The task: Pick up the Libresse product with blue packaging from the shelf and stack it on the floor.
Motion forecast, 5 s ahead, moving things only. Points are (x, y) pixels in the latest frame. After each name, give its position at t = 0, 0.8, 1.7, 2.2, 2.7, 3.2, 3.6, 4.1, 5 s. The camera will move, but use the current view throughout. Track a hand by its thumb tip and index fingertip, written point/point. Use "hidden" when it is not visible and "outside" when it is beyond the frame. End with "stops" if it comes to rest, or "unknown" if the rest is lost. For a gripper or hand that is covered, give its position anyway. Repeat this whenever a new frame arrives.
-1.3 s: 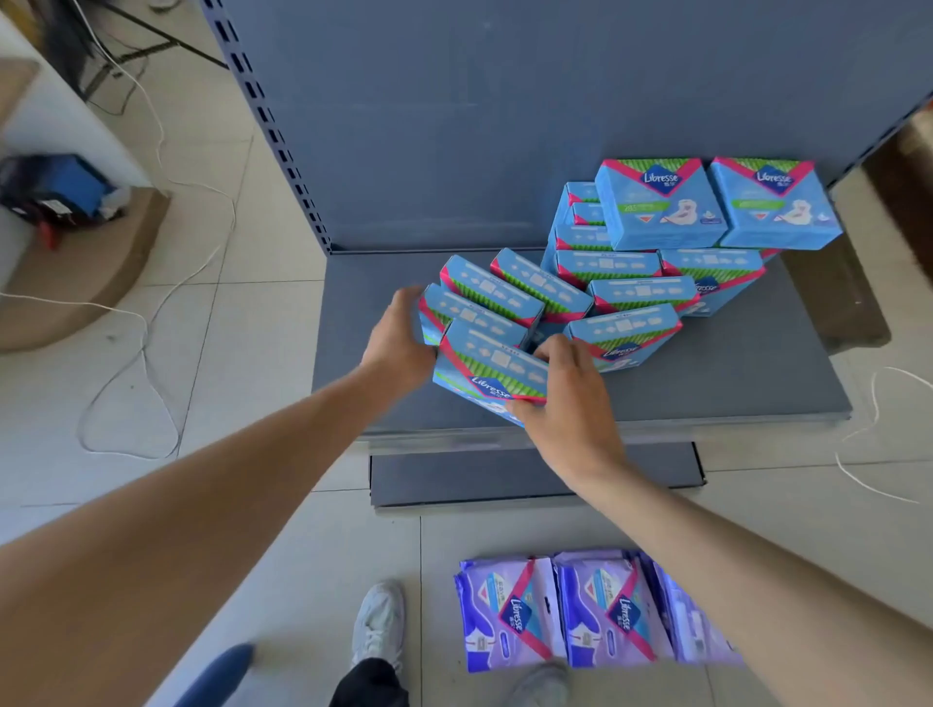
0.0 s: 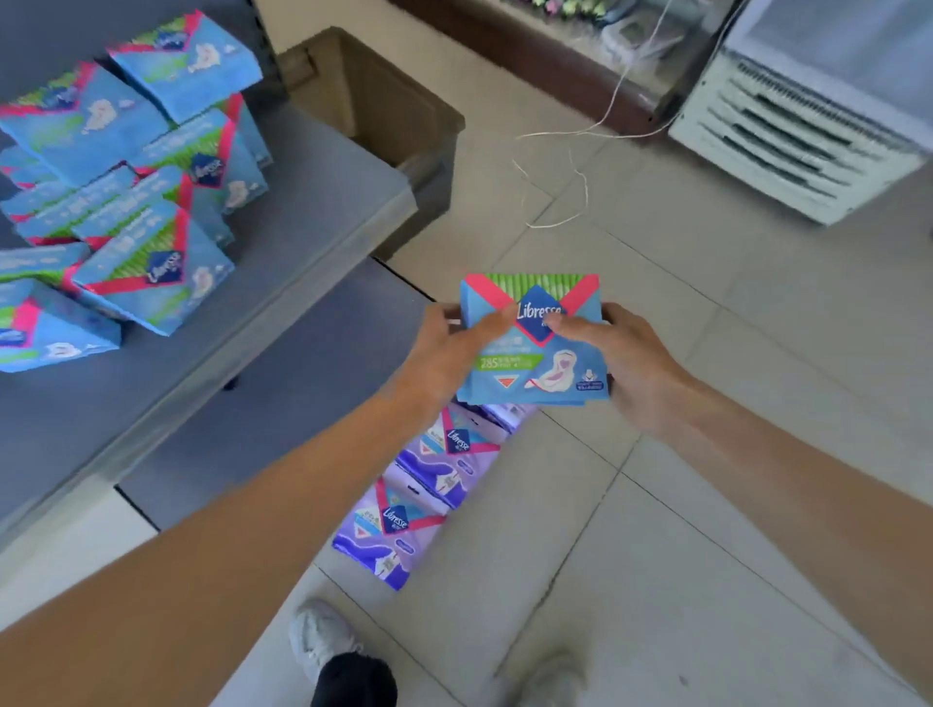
blue Libresse pack 1: (534, 338) (662, 430) (585, 445) stops
blue Libresse pack 3: (155, 268) (155, 268) (155, 268) (155, 268) (155, 268) (155, 268) (155, 268) (155, 268) (136, 264)
left hand: (517, 309)/(487, 319) (672, 397)/(638, 409) (589, 427)/(573, 422) (594, 428)/(573, 410) (614, 360)/(611, 349) (509, 334)/(495, 336) (233, 466)/(229, 484) (56, 429)/(47, 429) outside
right hand: (543, 318)/(556, 315) (677, 425)/(677, 421) (590, 441)/(602, 438) (592, 433)/(605, 444) (649, 369)/(650, 361) (571, 315)/(580, 310) (358, 392)/(356, 369) (220, 341)/(221, 317) (123, 280)/(149, 215)

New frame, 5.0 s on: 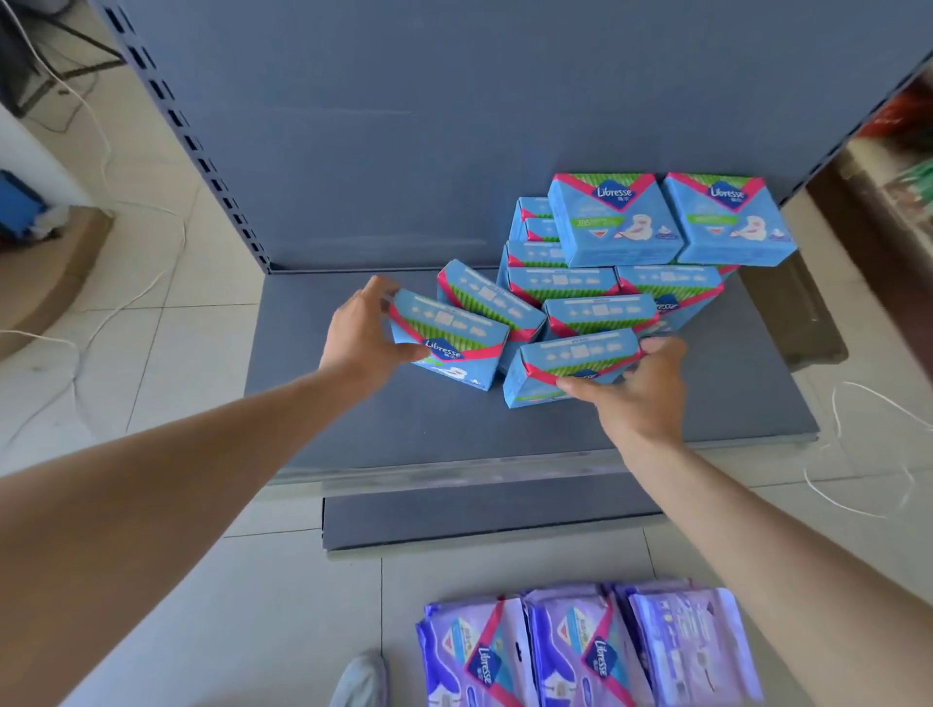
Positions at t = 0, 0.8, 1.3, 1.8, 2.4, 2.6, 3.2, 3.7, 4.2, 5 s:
blue Libresse pack 3: (571, 367) (502, 434) (723, 612) outside outside outside outside outside outside outside
blue Libresse pack 4: (448, 341) (416, 405) hidden hidden hidden hidden hidden hidden hidden hidden
left hand: (424, 350)/(400, 295) (438, 350)/(439, 377) (736, 630)/(671, 526) outside outside outside outside outside outside outside
right hand: (557, 377)/(626, 347) (539, 397)/(528, 405) (791, 583)/(722, 572) outside outside outside outside outside outside outside

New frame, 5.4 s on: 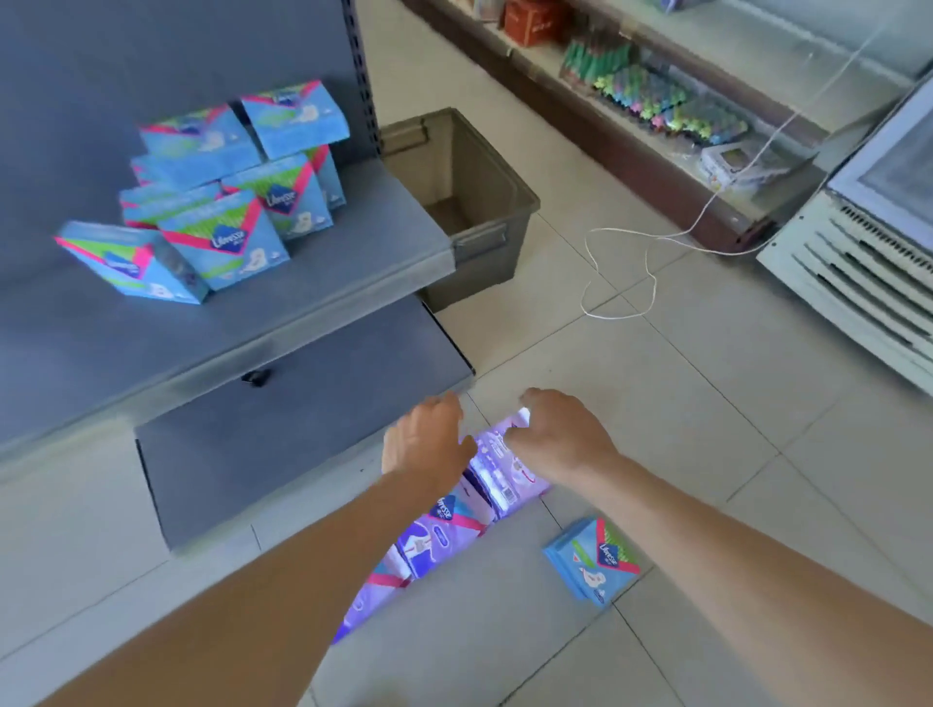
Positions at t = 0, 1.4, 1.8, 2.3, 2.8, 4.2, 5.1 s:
blue Libresse pack 5: (131, 262) (131, 262) (135, 283) (191, 285) (292, 302) (589, 677) (531, 617)
blue Libresse pack 6: (226, 241) (226, 241) (240, 254) (271, 276) hidden hidden hidden
left hand: (467, 429)/(459, 410) (95, 277)/(99, 226) (128, 303)/(108, 273) (174, 259)/(186, 272) (275, 271)/(290, 290) (602, 658)/(577, 627) (542, 602)/(531, 578)
right hand: (517, 430)/(520, 426) (239, 241)/(238, 176) (246, 251)/(246, 221) (237, 229)/(233, 240) (311, 285)/(324, 279) (613, 695)/(610, 682) (534, 630)/(546, 619)

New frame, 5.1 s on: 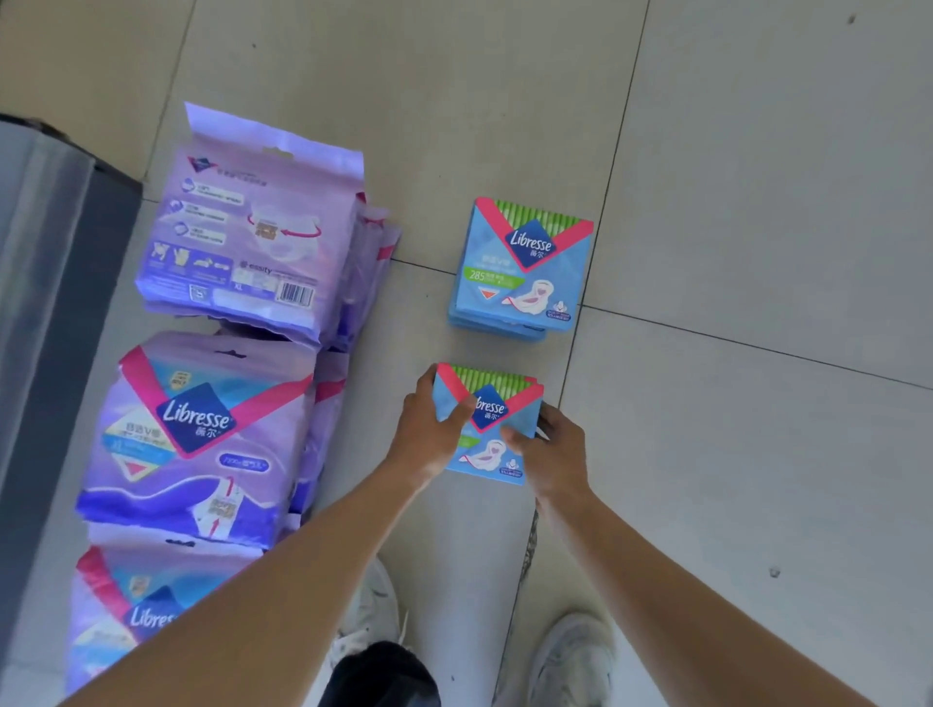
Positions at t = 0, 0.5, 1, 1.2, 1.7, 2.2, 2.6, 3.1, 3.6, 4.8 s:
left hand: (485, 395)/(452, 373) (438, 419)/(418, 375) (166, 597)/(135, 434) unknown
right hand: (502, 433)/(508, 406) (529, 412)/(552, 393) (446, 515)/(429, 379) unknown

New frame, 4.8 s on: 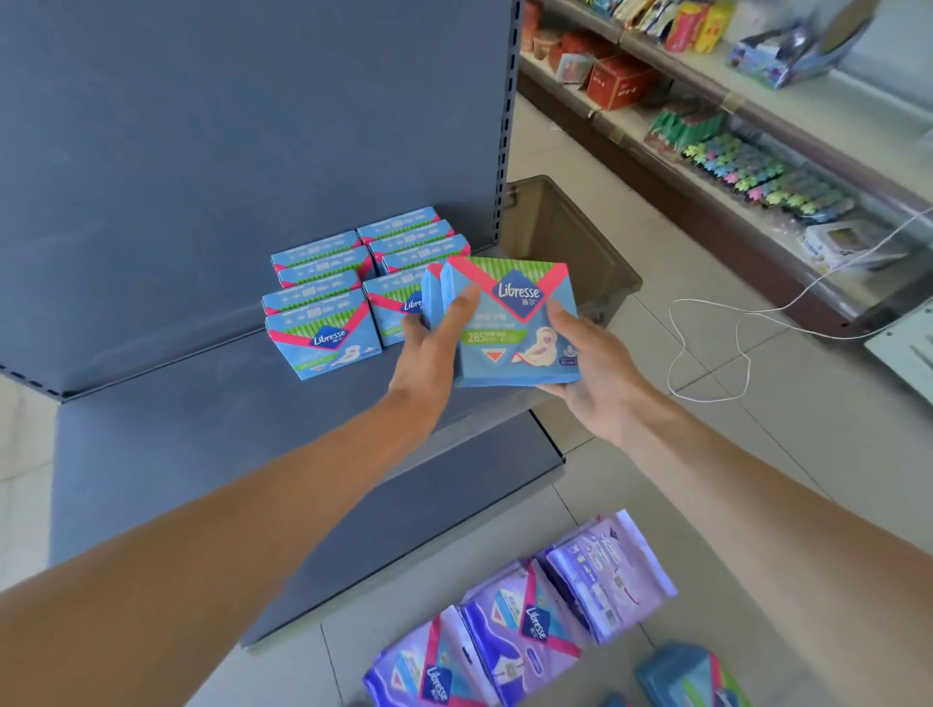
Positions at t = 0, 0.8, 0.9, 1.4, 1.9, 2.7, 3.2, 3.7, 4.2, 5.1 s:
blue Libresse pack 7: (509, 322) outside outside outside outside outside outside outside hidden hidden
left hand: (479, 283)/(456, 307) outside outside outside outside outside outside/(642, 696) outside (298, 510)/(332, 500) (296, 348)/(295, 301)
right hand: (540, 304)/(529, 314) outside outside outside outside outside outside outside (384, 496)/(390, 450) (416, 301)/(410, 269)

